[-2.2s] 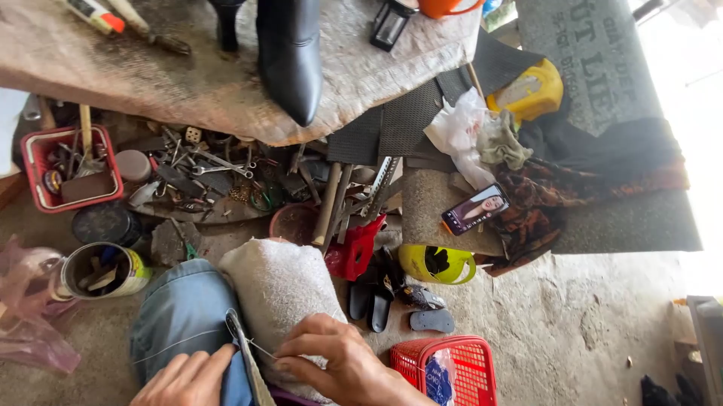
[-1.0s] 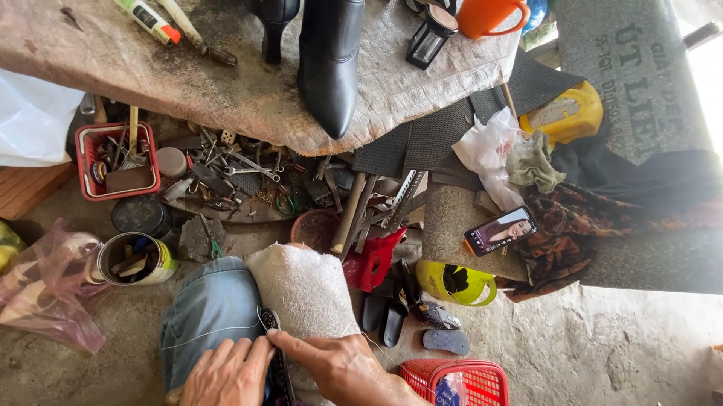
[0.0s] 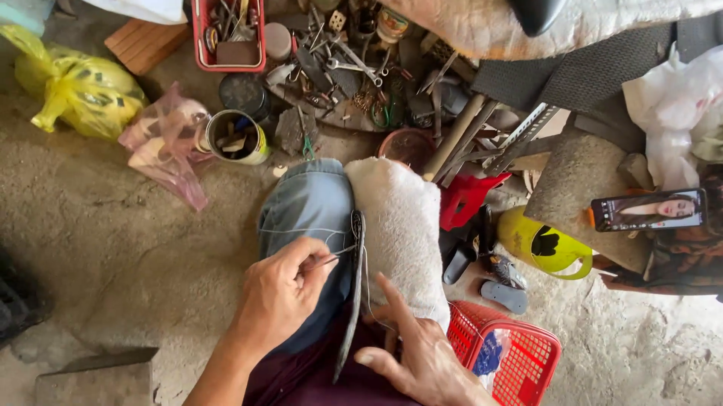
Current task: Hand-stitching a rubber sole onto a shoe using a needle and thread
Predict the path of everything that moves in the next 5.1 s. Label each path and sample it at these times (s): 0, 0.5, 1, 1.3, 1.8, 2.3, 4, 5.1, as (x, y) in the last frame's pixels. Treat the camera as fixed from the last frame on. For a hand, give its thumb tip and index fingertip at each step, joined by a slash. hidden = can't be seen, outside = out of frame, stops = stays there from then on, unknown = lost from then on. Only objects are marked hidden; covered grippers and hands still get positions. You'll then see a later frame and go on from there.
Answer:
black shoe sole with white stitching: (355, 293) (349, 286) (350, 286) (395, 268) (385, 271) (433, 263) (403, 272) (430, 254)
stitching awl with metal needle: (337, 254) (346, 270) (353, 254) (370, 257) (362, 246) (379, 258) hidden (338, 268)
white thread: (322, 231) (324, 224) (335, 222) (329, 223) (348, 221) (368, 222) (336, 223) (391, 210)
left hand: (328, 265)/(324, 259) (340, 267)/(336, 259) (346, 248)/(351, 231) (361, 264)/(358, 258) (363, 268)/(350, 273) (364, 245)/(380, 232) (214, 257)/(211, 245) (355, 241)/(341, 196)
right hand: (361, 355)/(382, 280) (339, 313)/(376, 249) (320, 389)/(372, 265) (400, 312)/(415, 266) (397, 313)/(400, 273) (448, 302)/(440, 303) (531, 298)/(504, 321) (416, 335)/(421, 286)

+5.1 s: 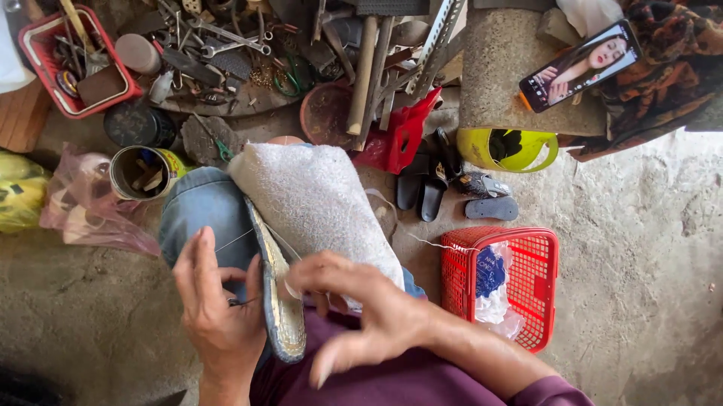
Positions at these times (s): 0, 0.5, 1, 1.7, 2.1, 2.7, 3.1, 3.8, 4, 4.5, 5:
black shoe sole with white stitching: (278, 282) (299, 261) (300, 261) (364, 226) (367, 225) (365, 224) (326, 250) (291, 266) (303, 277) (309, 295) (300, 303)
stitching awl with metal needle: (243, 302) (263, 263) (278, 262) (297, 247) (309, 237) (310, 233) (292, 235) hidden hidden hidden hidden
white thread: (237, 238) (271, 228) (221, 265) (276, 267) (224, 285) (228, 282) (199, 283) (306, 233) (288, 228) (299, 245) (290, 248)
left hand: (257, 260)/(206, 230) (259, 254)/(256, 240) (270, 254)/(269, 235) (261, 297)/(247, 266) (291, 283)/(297, 245) (292, 280)/(299, 240) (267, 278)/(283, 239) (252, 261)/(268, 233) (250, 267)/(255, 240) (264, 277)/(273, 255) (270, 269)/(275, 254)
right hand: (312, 363)/(311, 300) (311, 307)/(311, 240) (311, 290)/(323, 273) (381, 238)/(368, 233) (384, 237)/(369, 234) (380, 238)/(368, 235) (349, 270)/(337, 229) (303, 309)/(289, 236) (326, 319)/(301, 252) (312, 259)/(305, 239) (317, 255)/(305, 243)

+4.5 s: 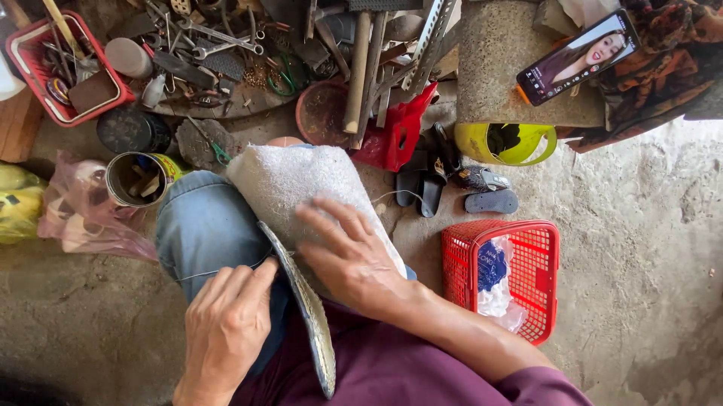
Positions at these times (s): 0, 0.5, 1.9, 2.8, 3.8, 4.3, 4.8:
black shoe sole with white stitching: (305, 307) (299, 312) (294, 319) (306, 310) (327, 299) (299, 288) (269, 319)
stitching awl with metal needle: hidden hidden (264, 283) (306, 331) (289, 277) stops
white thread: (296, 250) (289, 251) (278, 262) (275, 268) (291, 235) (216, 278) (206, 306)
left hand: (262, 283)/(271, 261) (268, 275)/(273, 260) (267, 297)/(227, 318) (293, 313)/(290, 310) (279, 267)/(285, 251) (136, 372)/(144, 396) outside
right hand: (310, 264)/(302, 244) (314, 261)/(302, 249) (341, 304)/(328, 293) (333, 302)/(325, 256) (350, 288)/(331, 263) (294, 282)/(321, 277) (471, 227)/(474, 252)

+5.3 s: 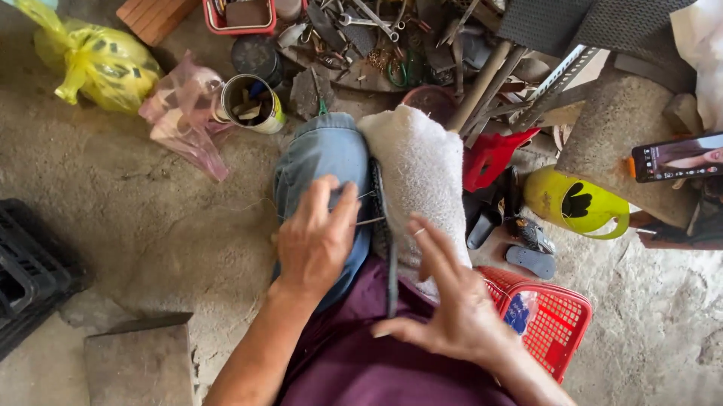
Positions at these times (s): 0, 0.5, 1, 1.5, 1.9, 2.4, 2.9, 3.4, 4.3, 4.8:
black shoe sole with white stitching: (385, 237) (416, 234) (420, 232) (471, 209) (472, 209) (473, 211) (429, 208) (429, 211) (409, 215) (411, 211)
stitching awl with metal needle: (368, 221) (395, 238) (397, 226) (406, 214) (414, 203) (415, 203) hidden hidden hidden hidden
white thread: (361, 196) (301, 223) (301, 223) (377, 200) (344, 206) (342, 206) (420, 208) (411, 207) (413, 220) (389, 190)
left hand: (353, 202)/(351, 182) (374, 225)/(373, 201) (377, 222)/(382, 205) (357, 231)/(364, 193) (386, 237)/(406, 201) (385, 238)/(406, 202) (357, 213)/(379, 193) (364, 200)/(384, 179) (375, 185)/(370, 189) (368, 182)/(363, 187)
right hand: (373, 333)/(415, 223) (461, 313)/(452, 233) (411, 336)/(433, 238) (470, 222)/(457, 212) (468, 223)/(456, 211) (467, 225)/(457, 213) (414, 250)/(418, 201) (403, 266)/(420, 199) (434, 230)/(428, 235) (399, 202)/(397, 174)

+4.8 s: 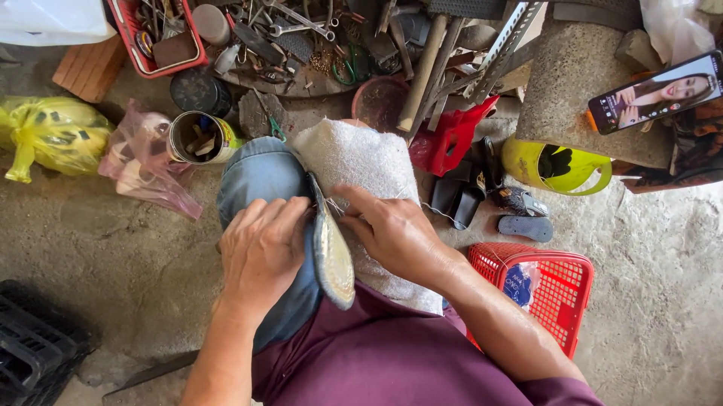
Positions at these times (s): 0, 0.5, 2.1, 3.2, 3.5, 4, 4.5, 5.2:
black shoe sole with white stitching: (330, 244) (285, 263) (381, 216) (376, 215) (384, 215) (383, 227) (392, 220) (401, 204)
stitching awl with metal needle: hidden hidden (351, 209) (348, 246) (347, 257) (362, 251) (368, 247) (347, 213)
white thread: (337, 206) (329, 214) (253, 243) (258, 238) (266, 237) (285, 232) (285, 232) (279, 239)
left hand: (307, 208)/(304, 212) (265, 232)/(241, 264) (329, 204)/(328, 203) (29, 352)/outside (331, 236)/(301, 190) (344, 254)/(343, 213) (345, 246)/(352, 213) (328, 252)/(345, 221)
right hand: (342, 220)/(335, 193) (364, 222)/(355, 200) (412, 235)/(397, 226) (407, 236)/(398, 220) (416, 240)/(411, 235) (440, 271)/(435, 236) (403, 294)/(404, 225) (410, 213)/(399, 207)

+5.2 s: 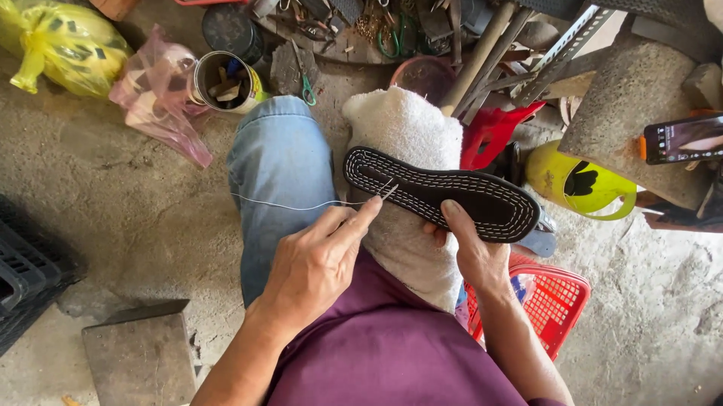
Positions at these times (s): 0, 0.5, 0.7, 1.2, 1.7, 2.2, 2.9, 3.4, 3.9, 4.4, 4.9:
black shoe sole with white stitching: (442, 195) (444, 198) (444, 199) (422, 207) (405, 213) (359, 226) (368, 231) (383, 209) (345, 225) (416, 200) (414, 203)
stitching awl with metal needle: (387, 194) (389, 187) (390, 188) (383, 184) (366, 186) (349, 188) hidden hidden (283, 209) (358, 201) (384, 214)
white thread: (303, 208) (304, 206) (305, 207) (276, 198) (413, 196) (390, 183) (381, 189) (376, 182) (357, 185) (320, 190) (311, 187)
left hand: (359, 231)/(384, 202) (361, 222)/(387, 193) (361, 223)/(387, 195) (354, 215)/(374, 184) (353, 208)/(382, 179) (321, 195)/(332, 191) (347, 186)/(356, 187) (371, 189)/(347, 188) (324, 226)/(264, 233) (372, 224)/(341, 215) (381, 204)/(384, 200)
right hand: (450, 206)/(438, 198) (450, 209)/(440, 197) (449, 211)/(439, 200) (425, 224)/(425, 192) (412, 232)/(412, 194) (476, 185)/(495, 188) (405, 199)/(398, 186) (396, 197)/(393, 153) (409, 228)/(410, 234) (428, 217)/(429, 172) (428, 222)/(422, 185)

